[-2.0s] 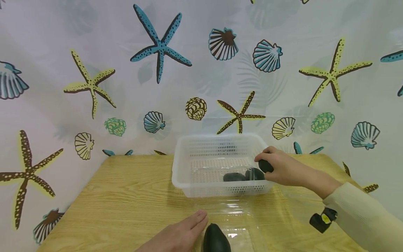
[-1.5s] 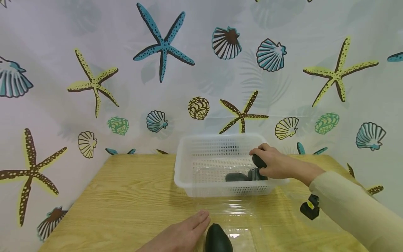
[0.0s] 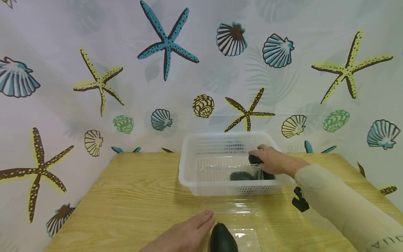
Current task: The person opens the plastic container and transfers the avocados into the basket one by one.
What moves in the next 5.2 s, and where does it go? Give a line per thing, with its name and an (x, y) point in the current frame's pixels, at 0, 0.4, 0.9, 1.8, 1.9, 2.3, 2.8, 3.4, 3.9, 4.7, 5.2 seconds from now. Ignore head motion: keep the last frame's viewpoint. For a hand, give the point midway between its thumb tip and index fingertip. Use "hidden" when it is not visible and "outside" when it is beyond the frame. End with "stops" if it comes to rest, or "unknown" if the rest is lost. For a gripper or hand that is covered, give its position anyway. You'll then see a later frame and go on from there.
dark green avocado: (224, 239) (224, 239) (224, 239) (224, 239) (224, 239) (224, 239) (224, 239) (224, 239) (224, 243) (226, 247) (230, 247)
right hand: (252, 158) (254, 162) (260, 159) (276, 163) (275, 166) (270, 180) (250, 205) (227, 244) (219, 246) stops

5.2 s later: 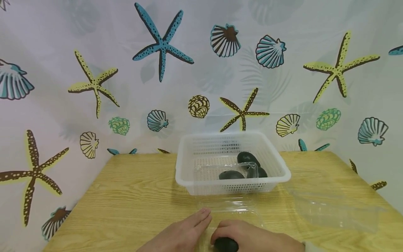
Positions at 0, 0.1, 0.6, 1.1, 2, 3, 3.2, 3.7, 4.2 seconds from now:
dark green avocado: (226, 244) (228, 243) (239, 236) (251, 219) (274, 181) (270, 145) (268, 143) (260, 144) (250, 148)
right hand: (215, 245) (217, 243) (226, 234) (239, 220) (258, 180) (256, 144) (255, 144) (249, 149) (243, 147)

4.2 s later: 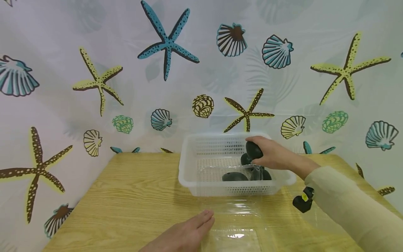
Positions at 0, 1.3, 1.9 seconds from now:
dark green avocado: (254, 150) (242, 166) (243, 167)
right hand: (247, 149) (242, 168) (255, 167)

